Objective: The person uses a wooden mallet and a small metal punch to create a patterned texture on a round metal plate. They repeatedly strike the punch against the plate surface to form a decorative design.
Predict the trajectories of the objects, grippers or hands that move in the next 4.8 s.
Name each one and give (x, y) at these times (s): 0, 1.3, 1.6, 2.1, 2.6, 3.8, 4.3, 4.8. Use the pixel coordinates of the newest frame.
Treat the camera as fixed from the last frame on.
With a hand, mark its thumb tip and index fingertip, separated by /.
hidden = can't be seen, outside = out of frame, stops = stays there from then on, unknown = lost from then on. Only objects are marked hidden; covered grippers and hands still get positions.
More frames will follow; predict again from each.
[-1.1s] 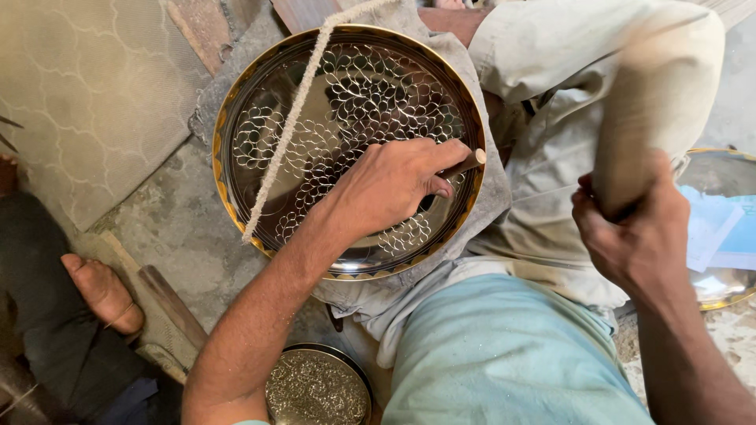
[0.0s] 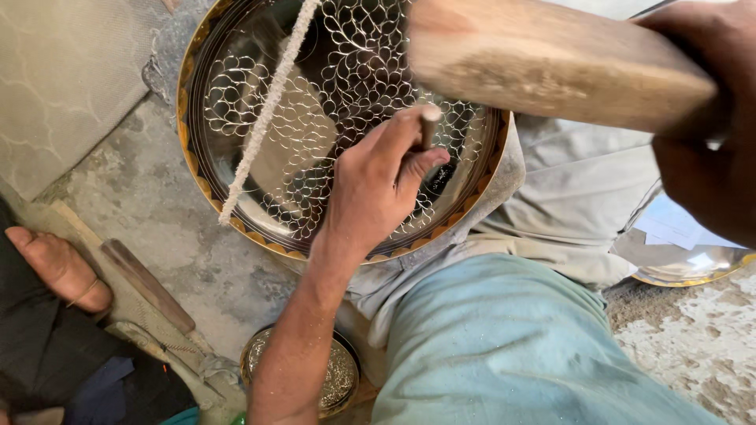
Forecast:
wooden mallet: (567, 68) (606, 123) (502, 112) (493, 121) (562, 95) (461, 56) (480, 23) (689, 88)
small metal punch: (425, 132) (463, 150) (405, 157) (420, 150) (435, 142) (386, 159) (391, 158) (486, 152)
left hand: (444, 154)/(430, 121) (441, 160)/(461, 141) (422, 169)/(408, 151) (415, 163)/(388, 145) (447, 163)/(440, 123) (412, 170)/(389, 154) (417, 164)/(395, 156) (447, 164)/(473, 149)
right hand: (673, 112)/(642, 29) (635, 170)/(628, 109) (626, 108)/(567, 43) (632, 126)/(584, 50) (678, 121)/(626, 63) (596, 60)/(503, 31) (568, 56)/(495, 14) (653, 142)/(638, 109)

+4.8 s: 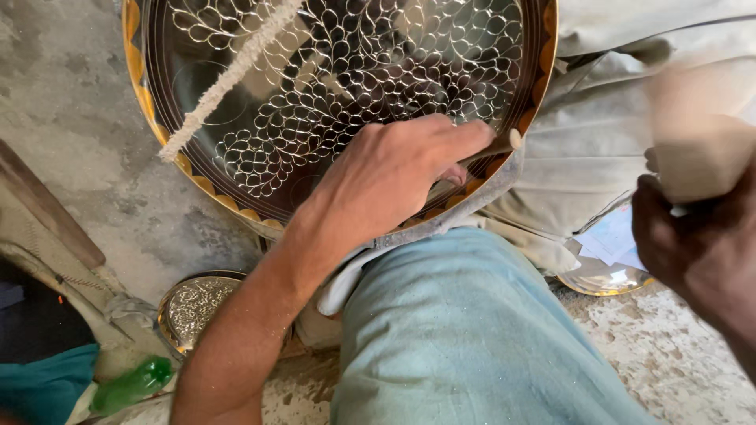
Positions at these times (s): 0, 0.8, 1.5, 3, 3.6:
wooden mallet: (699, 136) (451, 47) (523, 75) (454, 105) (532, 11)
small metal punch: (494, 148) (372, 146) (395, 155) (384, 164) (390, 134)
left hand: (449, 150)/(480, 141) (407, 158)/(384, 150) (425, 156)/(401, 143) (411, 165)/(388, 154) (424, 154)/(399, 142)
right hand: (646, 178)/(647, 143) (619, 68)/(541, 28) (646, 58)/(627, 1) (570, 74)/(507, 12) (658, 78)/(600, 15)

